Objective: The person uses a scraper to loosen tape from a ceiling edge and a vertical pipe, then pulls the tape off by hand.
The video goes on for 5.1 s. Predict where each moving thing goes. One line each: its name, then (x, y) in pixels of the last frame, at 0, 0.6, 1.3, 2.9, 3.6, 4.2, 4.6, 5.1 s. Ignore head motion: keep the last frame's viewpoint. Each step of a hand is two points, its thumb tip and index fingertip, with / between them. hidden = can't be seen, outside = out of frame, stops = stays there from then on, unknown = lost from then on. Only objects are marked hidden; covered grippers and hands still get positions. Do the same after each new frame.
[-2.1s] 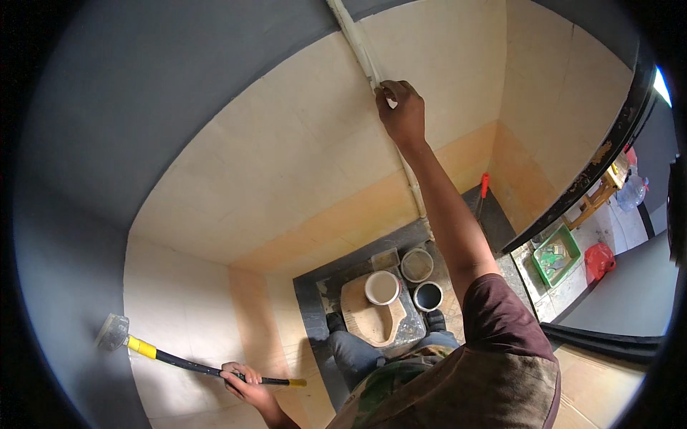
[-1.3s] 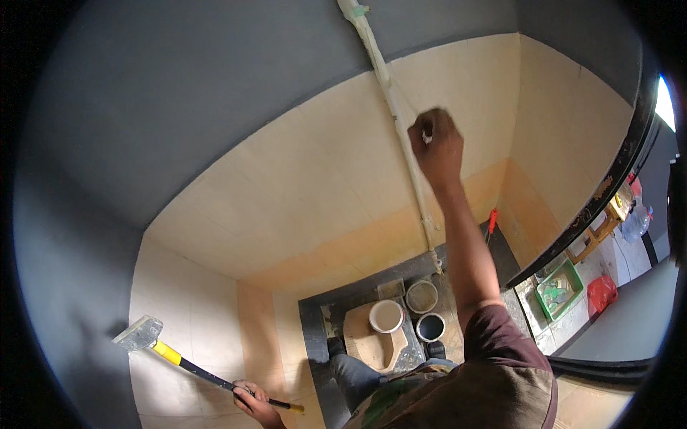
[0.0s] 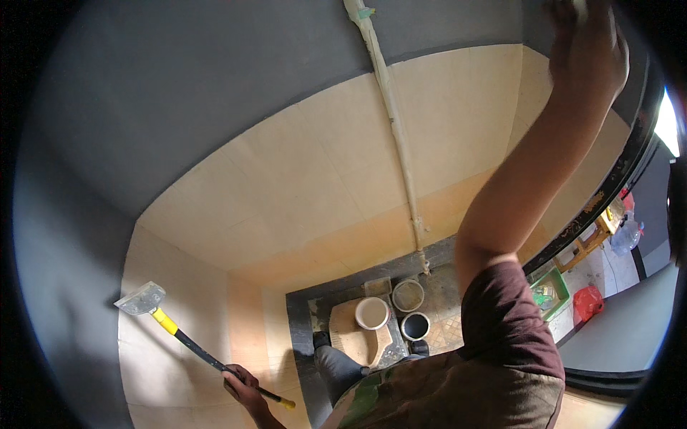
long scraper with black and yellow handle: (202, 353) (210, 352) (213, 347) (264, 311) (262, 307) (256, 316) (262, 322) (251, 327)
crumpled wad of masking tape: (580, 9) (381, 143) (375, 119) outside (393, 79) (392, 75) (392, 73) (379, 79)
left hand: (222, 369)/(242, 375) (227, 371)/(245, 377) (224, 366)/(241, 378) (272, 337)/(285, 342) (279, 344)/(274, 339) (279, 354)/(270, 343) (272, 354)/(278, 355) (255, 357)/(273, 366)
right hand: outside (369, 137)/(385, 133) (377, 120)/(378, 125) outside (371, 60)/(396, 48) (393, 80)/(396, 79) (392, 73)/(398, 69) (381, 77)/(387, 68)

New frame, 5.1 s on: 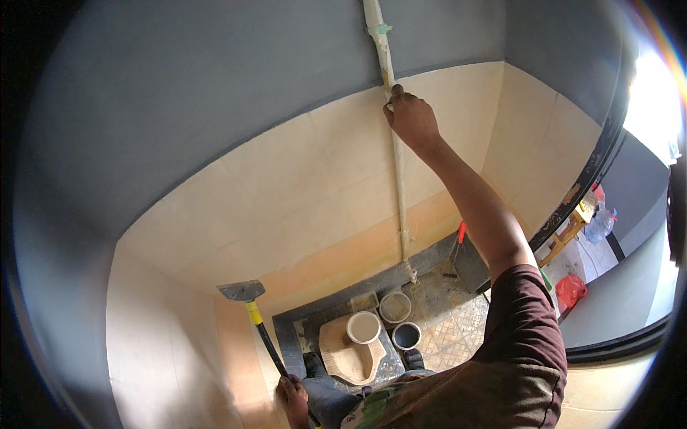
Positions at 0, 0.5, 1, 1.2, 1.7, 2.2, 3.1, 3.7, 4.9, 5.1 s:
long scraper with black and yellow handle: (270, 349) (264, 359) (274, 356) (276, 356) (270, 359) (264, 363) (276, 365) (301, 341) (298, 340) (306, 350)
crumpled wad of masking tape: (390, 106) (427, 62) (403, 57) (385, 61) (390, 62) (398, 55) (411, 79) (420, 87) (412, 94) (414, 95)
left hand: (280, 378)/(299, 384) (274, 384)/(293, 388) (283, 383)/(302, 387) (285, 383)/(304, 387) (284, 389)/(287, 385) (295, 390)/(291, 387) (282, 394)/(294, 393) (304, 372)/(307, 374) (309, 378)/(307, 377) (315, 383)/(314, 383)
right hand: (392, 105)/(397, 97) (421, 60)/(427, 49) (391, 46)/(400, 39) (383, 58)/(389, 47) (391, 53)/(389, 55) (386, 48)/(391, 54) (394, 71)/(407, 70) (399, 72)/(408, 69) (387, 80)/(402, 75) (386, 78)/(399, 75)

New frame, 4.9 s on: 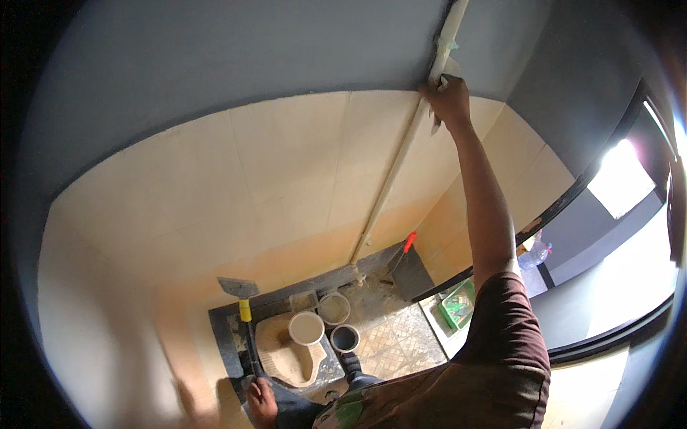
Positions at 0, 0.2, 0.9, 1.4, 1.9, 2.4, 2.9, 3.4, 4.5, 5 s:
long scraper with black and yellow handle: (251, 345) (267, 358) (281, 369) (292, 371) (307, 350) outside outside (485, 319) (438, 250) (439, 276)
crumpled wad of masking tape: (438, 107) (440, 109) (420, 118) (464, 169) (487, 187) (476, 108) (455, 276) (501, 314) (489, 303) hidden
left hand: (269, 388)/(265, 387) (282, 396)/(280, 395) (300, 403)/(298, 408) (307, 400)/(307, 402) (331, 375)/(339, 379) outside outside (499, 333)/(487, 310) (450, 246)/(427, 246) (448, 291)/(433, 292)
right hand: (421, 87)/(433, 86) (421, 84)/(430, 85) (420, 82)/(431, 77) (456, 153)/(460, 148) (480, 174)/(483, 171) (464, 106)/(466, 102) (457, 273)/(447, 276) (505, 317)/(501, 309) (486, 315)/(486, 308) (502, 341)/(499, 344)

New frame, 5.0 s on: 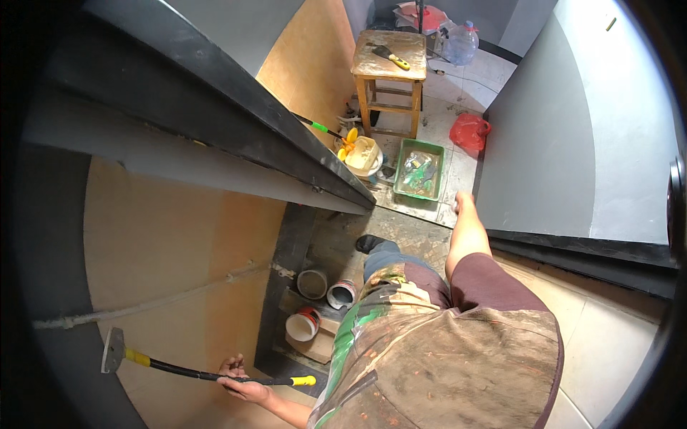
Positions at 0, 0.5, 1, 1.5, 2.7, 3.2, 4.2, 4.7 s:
long scraper with black and yellow handle: (204, 375) (234, 388) (228, 378) (185, 364) (66, 348) (67, 339) (64, 323) (66, 315)
left hand: (216, 380)/(226, 364) (245, 390)/(261, 384) (252, 389)/(261, 371) (192, 352)/(206, 356) (74, 329)/(72, 328) (74, 322)/(74, 321) (77, 320)/(79, 318) (80, 316)/(77, 317)
right hand: (457, 195)/(458, 198) (468, 176)/(478, 182) (427, 223)/(433, 216) (253, 288)/(240, 282) (82, 311)/(73, 310) (77, 306)/(72, 306) (84, 312)/(77, 302) (78, 302)/(76, 301)

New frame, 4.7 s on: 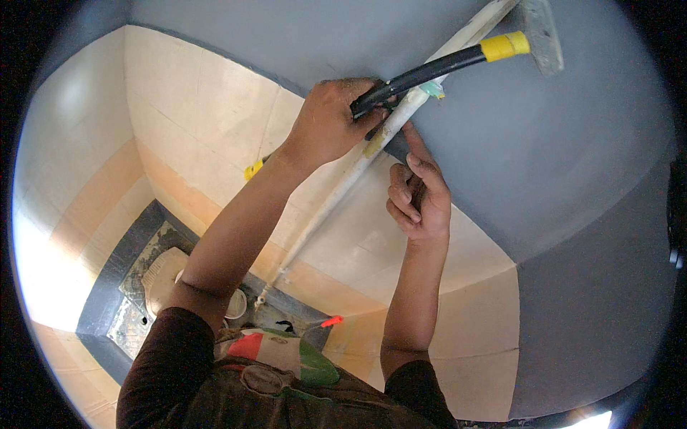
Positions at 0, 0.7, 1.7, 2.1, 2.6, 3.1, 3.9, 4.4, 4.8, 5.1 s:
long scraper with black and yellow handle: (399, 84) (409, 121) (280, 51) (325, 102) (381, 24) (417, 38) (348, 51) (124, 157) (127, 269) (141, 287)
small twisted strip of masking tape: hidden (398, 100) (333, 80) (393, 159) (470, 213) (457, 220) (460, 222) (468, 217) (458, 191) (442, 159)
left hand: (383, 113)/(381, 101) (378, 126)/(387, 96) (304, 99)/(306, 95) (360, 182)/(355, 181) (410, 88)/(410, 68) (404, 84)/(399, 81) (363, 88)/(366, 85) (162, 147)/(166, 144) (151, 274)/(151, 274) (163, 294)/(162, 291)
right hand: (419, 157)/(401, 123) (425, 159)/(423, 137) (424, 188)/(436, 176) (384, 168)/(389, 147) (465, 201)/(463, 202) (454, 209)/(458, 206) (458, 212)/(461, 208) (462, 211)/(467, 210) (434, 210)/(429, 198) (423, 140)/(443, 133)

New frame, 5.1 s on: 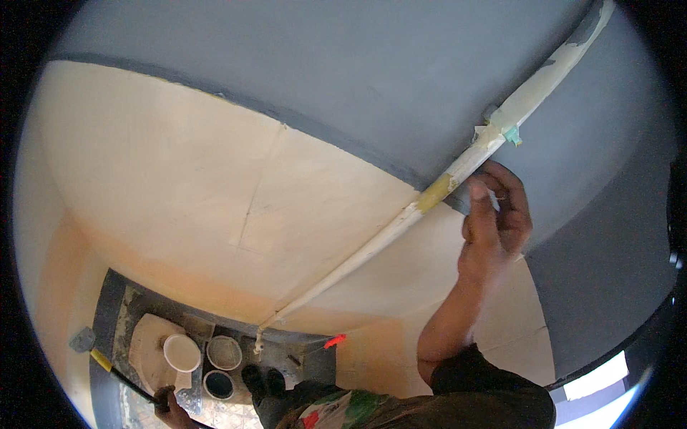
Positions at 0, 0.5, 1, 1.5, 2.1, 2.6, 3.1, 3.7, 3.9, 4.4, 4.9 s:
long scraper with black and yellow handle: (145, 395) (143, 364) (149, 350) (159, 348) (173, 354) (169, 354) (165, 351) (152, 347) (142, 346) (126, 353) (129, 354)
small twisted strip of masking tape: (494, 201) (483, 191) (523, 208) hidden hidden (577, 159) (530, 176) (492, 189) (455, 191) (473, 200) (440, 176)
left hand: (170, 392)/(167, 388) (175, 371)/(174, 368) (179, 358)/(180, 356) (180, 353)/(180, 350) (194, 357)/(195, 354) (191, 357)/(192, 354) (192, 357)/(189, 353) (177, 354)/(178, 351) (169, 354)/(169, 349) (158, 359)/(157, 354) (163, 364)/(163, 359)
right hand: (472, 181)/(485, 167) (457, 160)/(471, 168) (499, 170)/(523, 177) (503, 148)/(507, 135) (487, 124)/(496, 129) (519, 156)/(515, 138) (480, 135)/(478, 127) (468, 176)/(476, 175) (438, 177)/(446, 180) (453, 155)/(482, 151) (435, 148)/(455, 146)

